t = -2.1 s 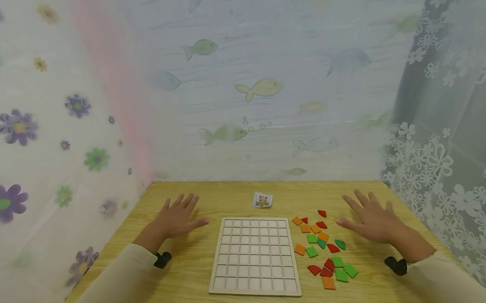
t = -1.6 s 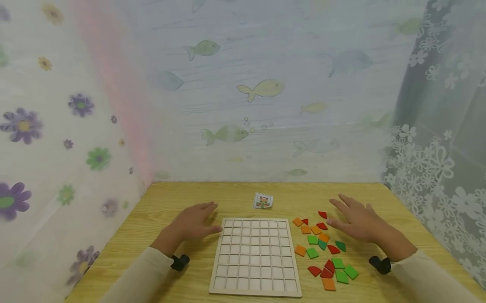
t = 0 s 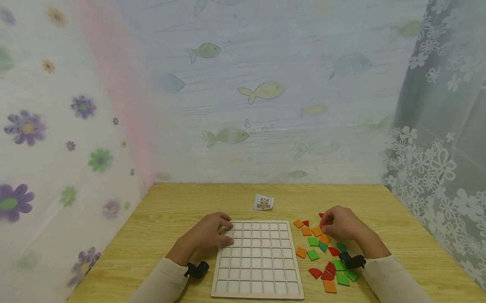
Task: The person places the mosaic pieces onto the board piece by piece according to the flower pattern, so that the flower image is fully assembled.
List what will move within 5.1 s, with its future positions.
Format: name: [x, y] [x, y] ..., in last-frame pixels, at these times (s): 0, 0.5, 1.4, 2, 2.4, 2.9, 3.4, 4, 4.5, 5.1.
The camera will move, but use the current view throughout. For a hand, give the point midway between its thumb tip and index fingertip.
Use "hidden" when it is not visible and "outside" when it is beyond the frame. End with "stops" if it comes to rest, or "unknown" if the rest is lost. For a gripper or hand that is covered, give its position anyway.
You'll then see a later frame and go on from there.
red quarter-circle tile: [321, 227] [316, 220] [298, 226] [284, 227] [276, 228] [268, 232] stops
right hand: [319, 229] [313, 222] [295, 223] [283, 223] [275, 225] [268, 228] [264, 229] [264, 231] [263, 232] [268, 226]

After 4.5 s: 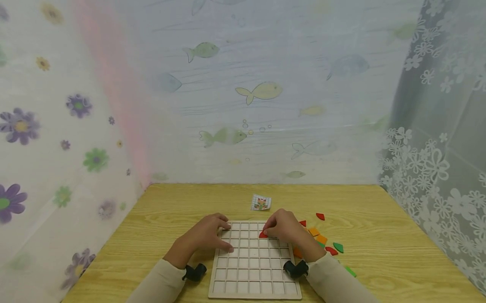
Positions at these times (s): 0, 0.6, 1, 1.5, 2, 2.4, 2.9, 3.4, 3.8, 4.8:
small red triangle tile: [304, 223] [304, 223] [304, 223] [304, 223] [304, 223] [303, 223] [302, 219] [293, 217] [283, 218] [265, 224]
right hand: [261, 232] [265, 226] [277, 216] [289, 212] [298, 220] [301, 224] [299, 220] [291, 218] [282, 218] [263, 220]

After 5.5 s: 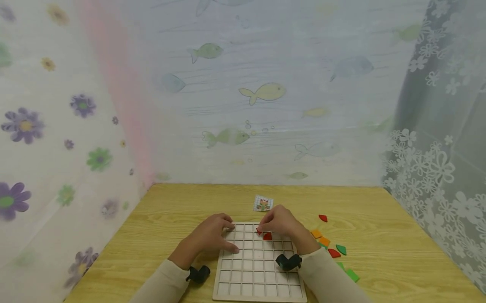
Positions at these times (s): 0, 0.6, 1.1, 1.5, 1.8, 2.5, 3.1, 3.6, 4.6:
right hand: [257, 229] [255, 233] [255, 234] [254, 234] [254, 233] [255, 232] [263, 225] [280, 218] [314, 211]

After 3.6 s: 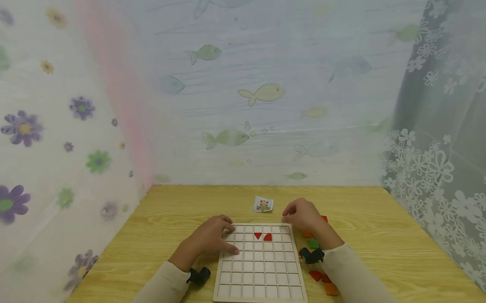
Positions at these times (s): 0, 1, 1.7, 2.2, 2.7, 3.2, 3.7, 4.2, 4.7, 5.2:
red quarter-circle tile: [325, 218] [325, 218] [322, 218] [323, 216] [319, 216] [305, 214] [290, 212] [278, 218] [266, 225] [257, 230]
right hand: [280, 218] [314, 211] [318, 219] [321, 214] [317, 213] [304, 212] [288, 211] [276, 217] [263, 222] [255, 227]

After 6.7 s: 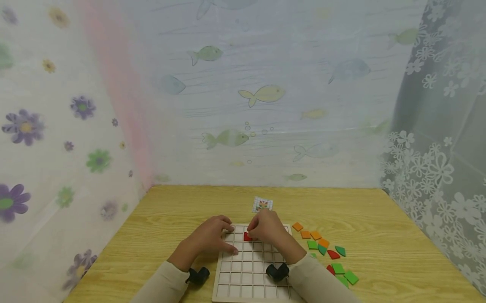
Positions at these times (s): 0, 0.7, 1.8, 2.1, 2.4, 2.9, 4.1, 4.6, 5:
right hand: [246, 234] [245, 234] [246, 234] [248, 232] [251, 231] [261, 232] [298, 229] [302, 234] [303, 236]

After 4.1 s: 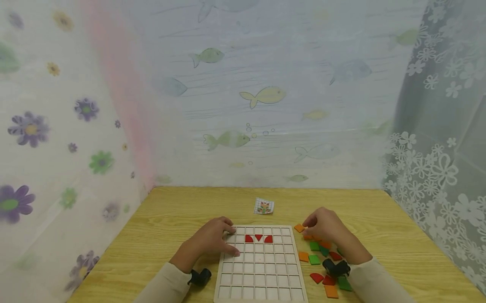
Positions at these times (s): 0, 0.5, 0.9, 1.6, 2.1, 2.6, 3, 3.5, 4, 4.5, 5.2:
orange square tile: [307, 237] [307, 237] [306, 237] [306, 237] [305, 235] [295, 236] [287, 240] [279, 242] [271, 246] stops
right hand: [300, 231] [303, 236] [305, 237] [305, 239] [304, 237] [294, 238] [286, 241] [277, 243] [269, 248] stops

